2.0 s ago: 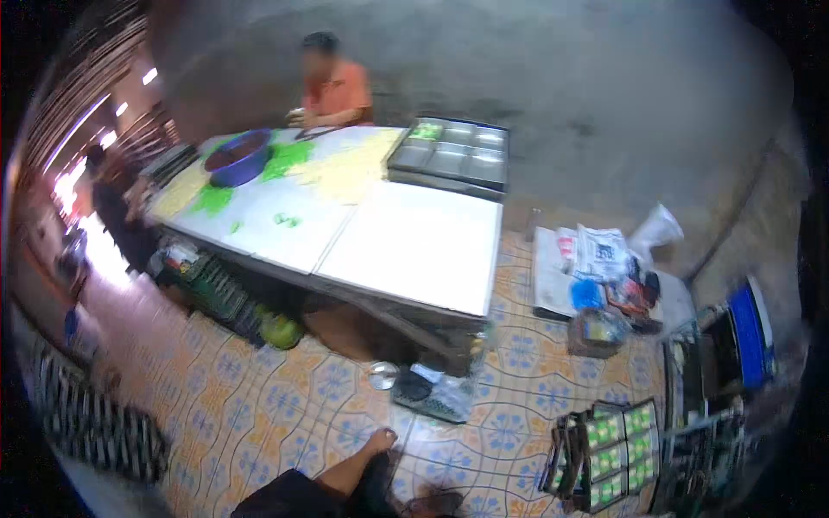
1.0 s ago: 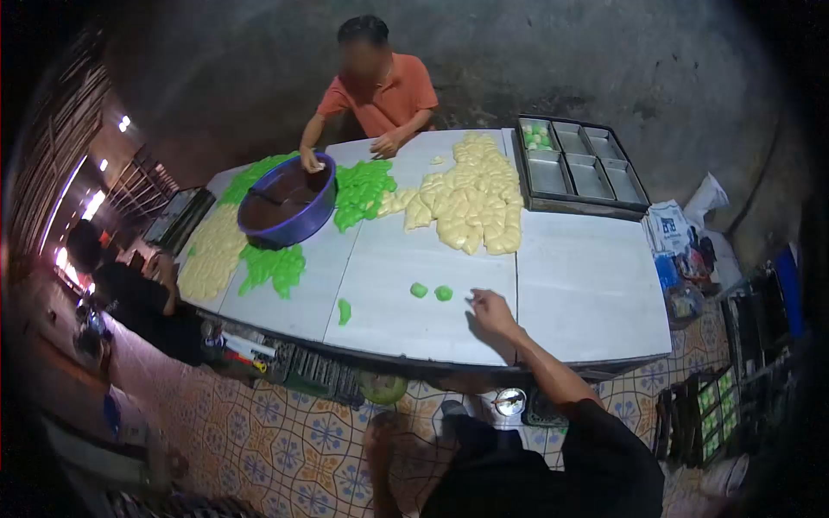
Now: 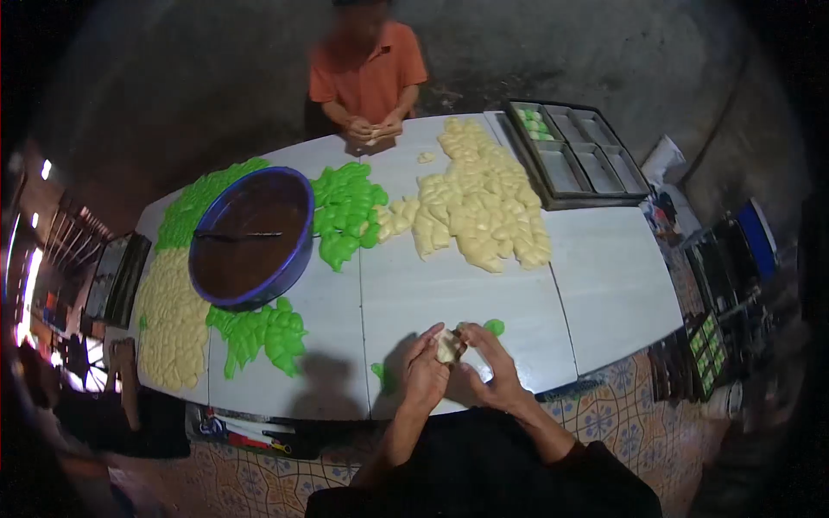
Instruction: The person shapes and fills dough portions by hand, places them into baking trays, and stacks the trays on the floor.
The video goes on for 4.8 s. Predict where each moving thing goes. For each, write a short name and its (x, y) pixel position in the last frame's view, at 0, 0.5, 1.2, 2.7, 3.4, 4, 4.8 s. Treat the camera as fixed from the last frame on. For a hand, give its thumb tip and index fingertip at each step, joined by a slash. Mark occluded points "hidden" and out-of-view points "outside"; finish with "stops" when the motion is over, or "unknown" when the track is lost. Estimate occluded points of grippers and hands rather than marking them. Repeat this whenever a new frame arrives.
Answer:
cream dough piece: (447, 346) (413, 339) (294, 249) (452, 369) (470, 318) stops
cream dough piece: hidden hidden hidden hidden (492, 273) (523, 317) (425, 337)
left hand: (436, 341)/(445, 326) (400, 337)/(401, 339) (283, 206)/(301, 231) (443, 363)/(429, 325) (411, 346)/(414, 345) (425, 336)/(428, 332) (418, 335)/(413, 324)
right hand: (464, 369)/(458, 336) (404, 319)/(393, 319) (400, 285)/(404, 262) (453, 348)/(442, 337) (491, 285)/(495, 273) (516, 324)/(518, 308) (427, 332)/(419, 318)

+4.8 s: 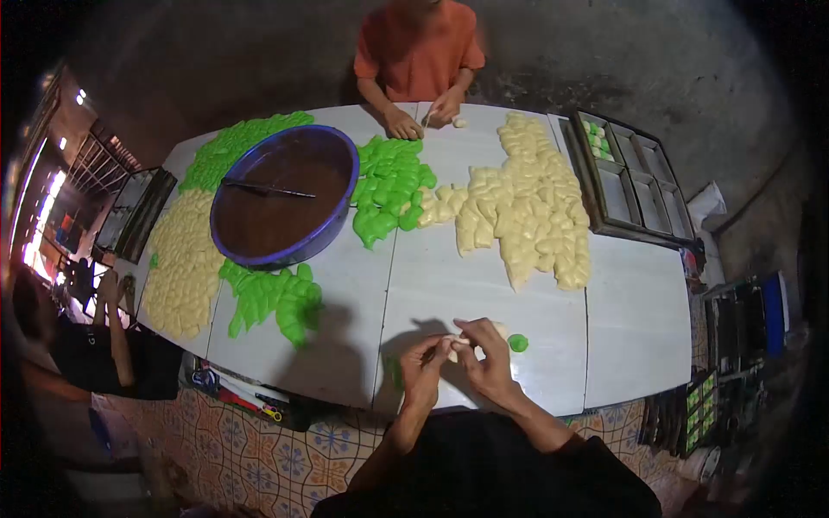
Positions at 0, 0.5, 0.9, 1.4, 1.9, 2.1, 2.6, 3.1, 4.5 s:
cream dough piece: (456, 347) (447, 302) (327, 219) (424, 290) (473, 340) (475, 370) (485, 351) hidden (611, 213)
left hand: (448, 342)/(445, 329) (341, 291)/(426, 279) (321, 173)/(329, 203) (385, 269)/(415, 273) (465, 340)/(468, 340) (471, 362)/(461, 337) (452, 351)/(454, 349) (494, 339)/(494, 327) (504, 347)/(504, 343)
right hand: (460, 343)/(455, 327) (453, 331)/(442, 275) (444, 296)/(451, 257) (438, 289)/(430, 286) (479, 340)/(475, 326) (482, 357)/(478, 345) (495, 357)/(507, 332) (516, 322)/(511, 318) (506, 344)/(493, 325)

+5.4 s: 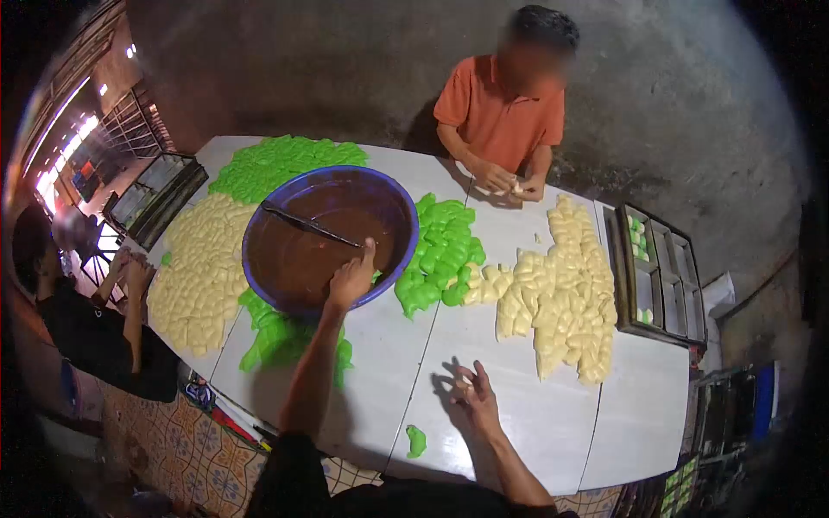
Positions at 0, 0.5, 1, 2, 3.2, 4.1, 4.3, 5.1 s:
green dough ball: (376, 276) (461, 402) (487, 446) (500, 420) stops
cream dough piece: hidden hidden hidden (573, 384) (361, 286) (489, 416) (494, 435) (497, 412)
left hand: (371, 250)/(371, 273) (466, 419)/(465, 402) (490, 439)/(487, 435) (494, 421)/(495, 417) (380, 241)/(369, 258) (482, 422)/(482, 405) (487, 426)/(487, 423) (390, 425)/(385, 414)
right hand: (471, 382)/(474, 362) (477, 427)/(479, 412) (502, 444)/(504, 426) (567, 387)/(572, 383) (493, 398)/(497, 362) (495, 422)/(496, 409) (494, 438)/(492, 424) (499, 417)/(497, 401)

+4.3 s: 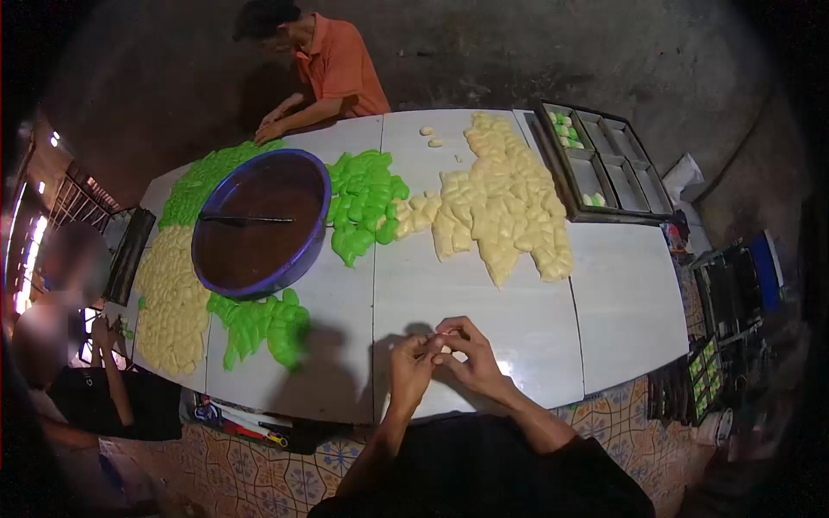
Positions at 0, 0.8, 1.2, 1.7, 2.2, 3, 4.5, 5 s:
green dough ball: (466, 339) (466, 339) (466, 339) (466, 339) (466, 339) (466, 339) (466, 339) (494, 317)
cream dough piece: (446, 348) (456, 330) (459, 325) (459, 325) (459, 325) (459, 325) (459, 325) (499, 308)
green dough piece: (391, 381) (391, 381) (386, 378) (410, 352) (385, 273) (397, 311) (450, 318) (498, 304)
left hand: (436, 341)/(438, 340) (350, 369)/(344, 360) (352, 385)/(352, 378) (410, 358)/(405, 348) (300, 288)/(360, 258) (345, 290)/(390, 293) (396, 360)/(394, 353) (399, 356)/(392, 351)
right hand: (443, 350)/(436, 336) (461, 335)/(453, 319) (390, 395)/(379, 383) (411, 354)/(404, 335) (429, 335)/(405, 289) (413, 311)/(406, 310) (457, 325)/(449, 304) (505, 309)/(498, 298)

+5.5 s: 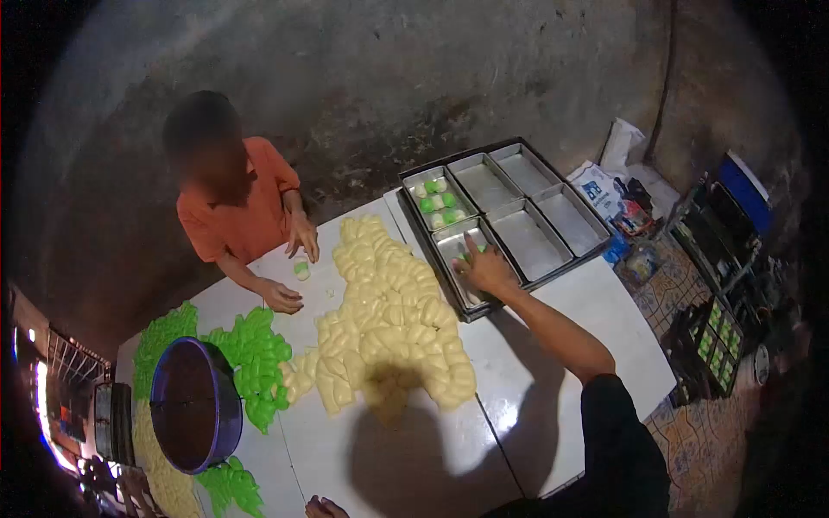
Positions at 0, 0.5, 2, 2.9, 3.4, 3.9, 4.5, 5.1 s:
green dough ball: (438, 361) (481, 255) stops
cream dough piece: (432, 359) (471, 260) stops
green dough piece: (427, 361) (460, 265) stops
small cream dough scrap: hidden hidden (446, 444) (437, 458) stops
cream dough piece: hidden hidden hidden (315, 491) (350, 460) (340, 499) (323, 501) (243, 458)
left hand: (324, 499)/(316, 499) (325, 498)/(315, 498) (306, 503)/(322, 512) (292, 498)/(296, 496) (340, 479)/(331, 468) (325, 497)/(329, 492) outside/(298, 510) (193, 479)/(221, 459)
right hand: (457, 265)/(471, 238) (524, 266)/(517, 256) (423, 452)/(428, 452) (426, 472)/(426, 458) (352, 468)/(351, 467) outside outside/(297, 504) outside/(277, 471)

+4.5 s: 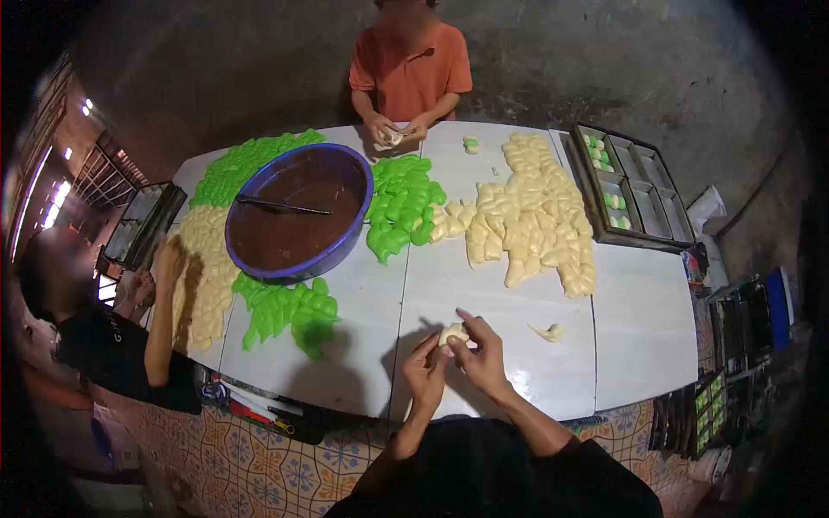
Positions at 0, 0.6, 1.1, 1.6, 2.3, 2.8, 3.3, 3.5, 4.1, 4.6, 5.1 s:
cream dough piece: (453, 337) (406, 255) (346, 225) (432, 316) (446, 366) (437, 346) (437, 346) (437, 346) (437, 346) (437, 346) hidden
green dough piece: hidden hidden hidden hidden hidden hidden (400, 274) (431, 318) (425, 283) (340, 230) (419, 304)
left hand: (447, 346)/(440, 333) (331, 254)/(392, 241) (333, 191)/(350, 220) (433, 321)/(430, 300) (446, 367)/(429, 338) (344, 375)/(335, 369) (344, 374)/(338, 371) (389, 347)/(383, 333) (337, 285)/(408, 266) (331, 193)/(347, 223) (424, 318)/(419, 299)
right hand: (451, 340)/(452, 321) (442, 326)/(439, 281) (435, 300)/(441, 269) (445, 327)/(441, 311) (444, 369)/(435, 343) (352, 300)/(340, 287) (397, 279)/(399, 271) (436, 316)/(436, 300) (434, 312)/(422, 274) (426, 291)/(431, 267) (431, 318)/(427, 305)

